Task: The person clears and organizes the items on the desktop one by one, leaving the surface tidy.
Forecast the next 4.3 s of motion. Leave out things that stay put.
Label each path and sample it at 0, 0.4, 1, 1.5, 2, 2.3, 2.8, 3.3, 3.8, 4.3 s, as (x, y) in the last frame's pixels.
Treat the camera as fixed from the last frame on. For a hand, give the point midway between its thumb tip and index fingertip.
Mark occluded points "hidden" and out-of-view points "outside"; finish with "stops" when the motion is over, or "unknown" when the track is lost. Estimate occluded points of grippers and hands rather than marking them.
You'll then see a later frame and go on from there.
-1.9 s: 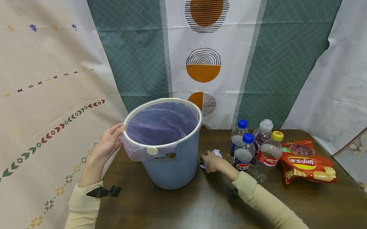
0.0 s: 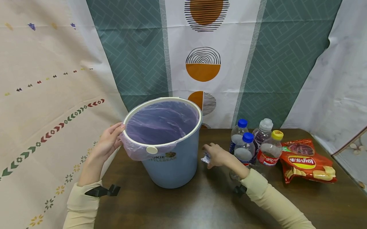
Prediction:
crumpled white paper ball: (206, 158) (207, 157) (209, 156) (209, 155) (209, 153) (209, 151) (210, 148) (212, 145) (214, 140) (215, 133)
right hand: (203, 159) (205, 159) (205, 159) (206, 157) (206, 155) (206, 154) (207, 150) (207, 146) (210, 142) (210, 135)

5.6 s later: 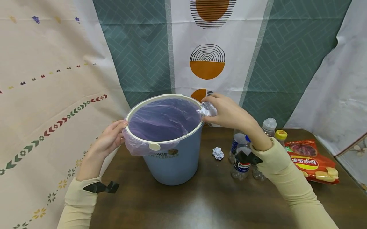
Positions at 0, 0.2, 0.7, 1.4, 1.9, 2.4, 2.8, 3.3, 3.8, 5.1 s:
crumpled white paper ball: (207, 110) (200, 109) (192, 110) hidden hidden hidden hidden hidden hidden hidden
crumpled white paper ball: (218, 153) (218, 153) (218, 153) (218, 153) (218, 153) (218, 153) (218, 153) hidden hidden (212, 144)
right hand: (200, 111) (194, 111) (185, 111) (190, 109) (204, 112) (207, 129) (208, 137) (210, 150) (210, 153) (209, 144)

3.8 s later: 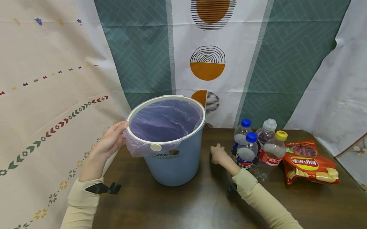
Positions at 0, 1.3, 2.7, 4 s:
crumpled white paper ball: hidden (212, 145) (211, 110) hidden
right hand: (210, 154) (209, 144) (206, 109) (196, 111)

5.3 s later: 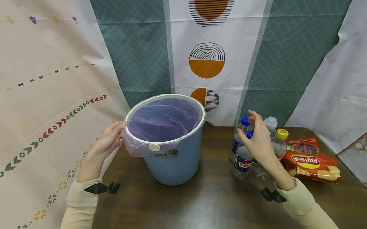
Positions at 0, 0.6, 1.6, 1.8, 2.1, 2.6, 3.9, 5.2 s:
Pepsi bottle with blue cap: (244, 157) (244, 157) (242, 155) (242, 153) (240, 146) (239, 140) (237, 124) (241, 95)
right hand: (243, 121) (247, 135) (239, 144) (239, 142) (239, 135) (237, 128) (241, 113) (256, 87)

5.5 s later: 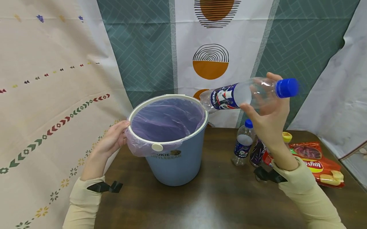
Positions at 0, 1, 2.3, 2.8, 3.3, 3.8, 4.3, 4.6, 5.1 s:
Pepsi bottle with blue cap: (243, 95) (200, 112) hidden hidden hidden hidden hidden hidden hidden
clear bottle with blue cap and blue label: (244, 142) (244, 142) (244, 142) (244, 142) (244, 142) (245, 140) (242, 140) (242, 141) (236, 139)
right hand: (255, 89) (215, 97) (241, 106) (245, 111) (245, 117) (244, 128) (242, 132) (241, 133) (237, 131)

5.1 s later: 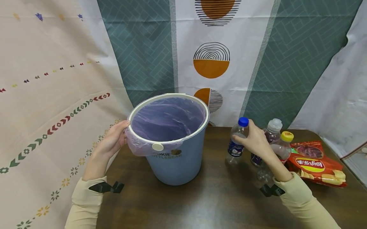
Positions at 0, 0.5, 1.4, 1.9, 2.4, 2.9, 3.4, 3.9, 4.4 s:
clear bottle with blue cap and blue label: (237, 141) (235, 141) (233, 132) (233, 122) (234, 114) (238, 103) (242, 89) (217, 91) (174, 136)
right hand: (238, 131) (235, 131) (234, 124) (235, 114) (238, 106) (246, 92) (253, 80) (224, 81) (213, 93)

